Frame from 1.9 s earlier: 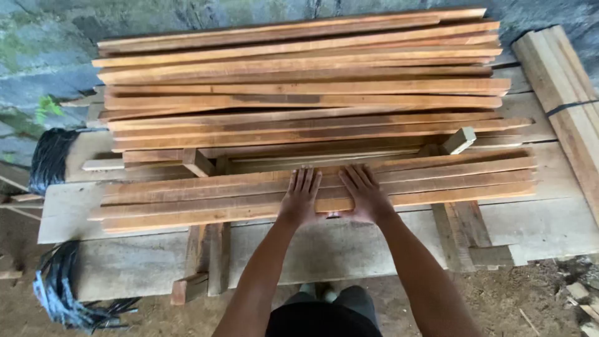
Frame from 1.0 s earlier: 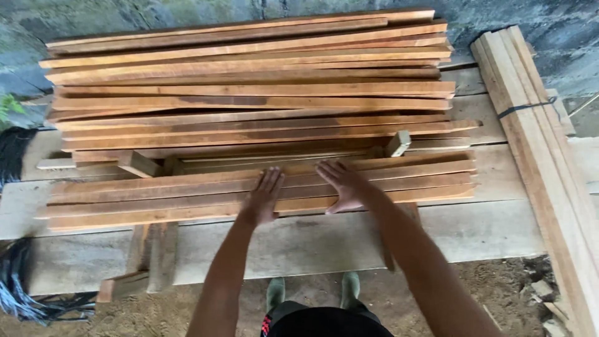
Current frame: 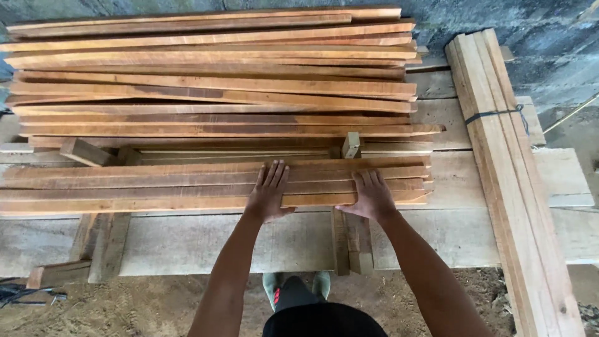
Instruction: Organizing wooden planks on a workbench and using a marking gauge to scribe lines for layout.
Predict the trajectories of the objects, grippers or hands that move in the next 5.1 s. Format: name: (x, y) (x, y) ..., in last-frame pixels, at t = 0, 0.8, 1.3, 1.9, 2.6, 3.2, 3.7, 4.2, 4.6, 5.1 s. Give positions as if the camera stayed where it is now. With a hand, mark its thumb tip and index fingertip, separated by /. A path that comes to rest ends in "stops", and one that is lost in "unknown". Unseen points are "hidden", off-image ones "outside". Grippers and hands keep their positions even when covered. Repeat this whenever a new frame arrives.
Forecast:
bunch of brown wooden planks: (211, 182) (214, 183) (220, 178) (220, 186) (207, 184) (223, 176) stops
left hand: (296, 210)/(285, 167) (328, 212)/(317, 167) (336, 210)/(325, 165) (337, 214)/(327, 168) (329, 216)/(325, 171) (232, 211)/(217, 164) (234, 210)/(219, 164) (213, 211)/(200, 173) (184, 214)/(163, 174) (187, 212)/(173, 171)
right hand: (338, 210)/(355, 174) (338, 212)/(354, 161) (338, 210)/(351, 162) (332, 220)/(336, 176) (326, 219)/(332, 171) (335, 209)/(339, 162) (245, 214)/(251, 168) (243, 212)/(256, 164) (246, 214)/(254, 170) (223, 212)/(239, 165)

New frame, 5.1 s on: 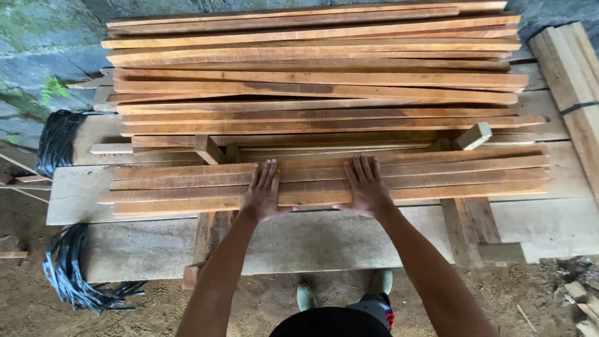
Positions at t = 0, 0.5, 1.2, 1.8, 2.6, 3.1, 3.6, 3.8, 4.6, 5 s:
bunch of brown wooden planks: (328, 174) (324, 174) (327, 173) (325, 175) (306, 179) (295, 176) (292, 177) (292, 180) (306, 182) (311, 181)
light orange wooden plank: (329, 198) (326, 197) (330, 195) (328, 199) (307, 202) (296, 199) (292, 200) (293, 203) (309, 205) (313, 204)
left hand: (294, 209)/(276, 168) (295, 210)/(279, 164) (295, 208)/(284, 162) (246, 215)/(241, 168) (229, 213)/(218, 168) (179, 215)/(166, 172) (177, 215)/(166, 173) (177, 217)/(167, 174) (183, 214)/(166, 182) (182, 213)/(165, 181)
right hand: (334, 207)/(347, 161) (326, 206)/(342, 158) (301, 209)/(313, 161) (303, 210)/(314, 160) (235, 215)/(245, 166) (233, 213)/(243, 164) (230, 214)/(241, 165) (230, 216)/(242, 167) (228, 216)/(240, 168) (231, 214)/(244, 172)

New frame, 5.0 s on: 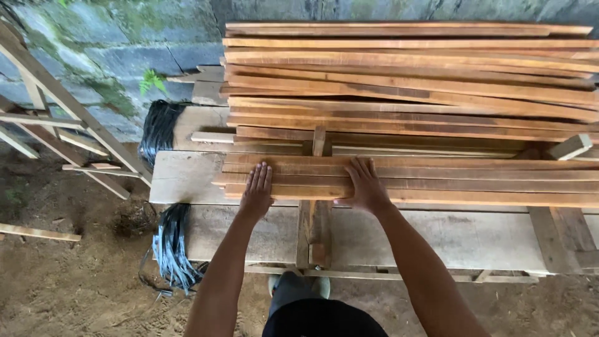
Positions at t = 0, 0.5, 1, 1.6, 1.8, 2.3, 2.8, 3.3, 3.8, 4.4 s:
bunch of brown wooden planks: (419, 173) (415, 170) (410, 169) (394, 162) stops
light orange wooden plank: (421, 196) (418, 192) (412, 191) (395, 184) stops
left hand: (276, 200)/(268, 166) (276, 197)/(266, 162) (276, 197)/(267, 168) (234, 198)/(219, 178) (236, 197)/(219, 178) (236, 195)/(224, 176) (237, 194)/(226, 177) (235, 193)/(226, 168) (229, 189)/(221, 170) (232, 184)/(228, 170)
right hand: (335, 201)/(348, 162) (340, 198)/(349, 173) (340, 197)/(348, 171) (342, 189)/(347, 176) (342, 189)/(347, 176) (342, 187)/(349, 178) (333, 185)/(342, 176) (335, 177)/(339, 164) stops

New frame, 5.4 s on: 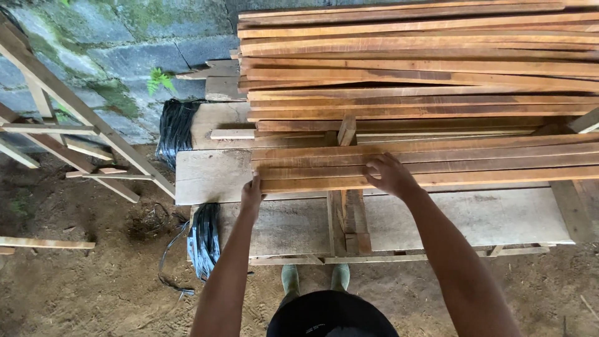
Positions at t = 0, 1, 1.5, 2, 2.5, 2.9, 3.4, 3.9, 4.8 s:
left hand: (256, 174)/(262, 180) (252, 173)/(257, 188) (246, 179)/(250, 171) (254, 176)/(255, 170) (257, 172)/(264, 176) (253, 174)/(261, 175) (248, 175)/(251, 171) (252, 176)/(253, 171) (244, 175)/(249, 167)
right hand: (365, 177)/(366, 169) (362, 183)/(364, 164) (362, 194)/(354, 169) (363, 185)/(350, 174) (366, 186)/(350, 175) (360, 185)/(348, 175) (359, 191)/(345, 176) (358, 190)/(346, 174) (359, 166)/(359, 159)

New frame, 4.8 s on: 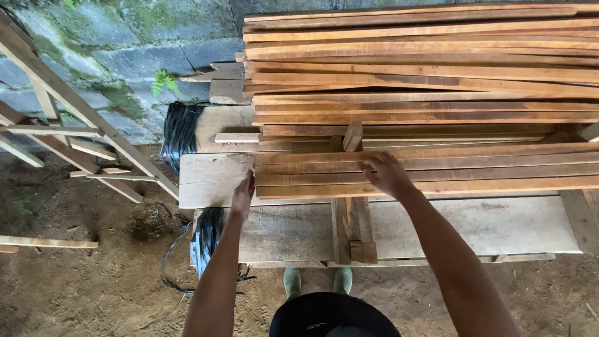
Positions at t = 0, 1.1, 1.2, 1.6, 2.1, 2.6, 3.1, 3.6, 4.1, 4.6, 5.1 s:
bunch of brown wooden planks: (434, 164) (436, 165) (435, 165) (438, 167) (438, 163) (439, 168) (446, 169) (452, 170) stops
light orange wooden plank: (436, 187) (437, 189) (437, 189) (439, 190) (439, 186) (439, 190) (446, 192) (452, 193) (447, 191) (451, 193) (452, 194)
left hand: (245, 177)/(250, 169) (253, 167)/(257, 161) (255, 168)/(257, 165) (256, 169)/(256, 166) (290, 170)/(264, 150) (321, 206)/(308, 165) (328, 205)/(312, 165) (365, 206)/(356, 167) (366, 205)/(355, 165) stops
right hand: (362, 171)/(362, 163) (371, 163)/(380, 152) (371, 161)/(380, 156) (368, 162)/(377, 156) (360, 185)/(373, 151) (363, 204)/(371, 162) (363, 208)/(371, 165) (363, 205)/(373, 165) (361, 203)/(374, 163) (359, 204)/(371, 163) (437, 205)/(441, 163)

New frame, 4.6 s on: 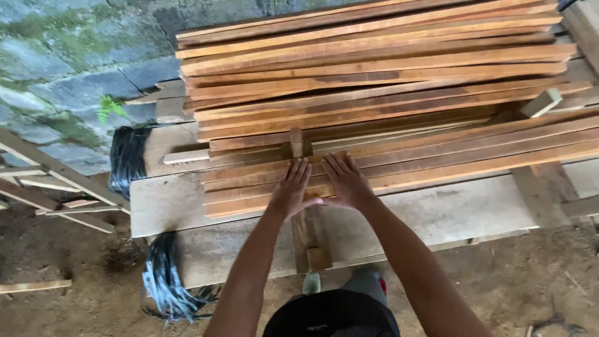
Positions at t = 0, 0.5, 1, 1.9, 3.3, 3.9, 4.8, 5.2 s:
light orange wooden plank: (404, 179) (407, 179) (414, 172) (406, 178) (408, 182) (406, 184) (411, 194) (415, 202)
left hand: (322, 203)/(309, 164) (324, 203)/(308, 162) (365, 196)/(353, 152) (366, 195)/(358, 152) (353, 204)/(367, 172) (340, 195)/(362, 171) (341, 206)/(364, 178) (344, 219)/(365, 188)
right hand: (318, 204)/(324, 161) (396, 192)/(393, 150) (401, 187)/(398, 146) (430, 184)/(423, 146) (469, 180)/(463, 143) (467, 172)/(458, 145) (472, 190)/(463, 155) (477, 195)/(468, 164)

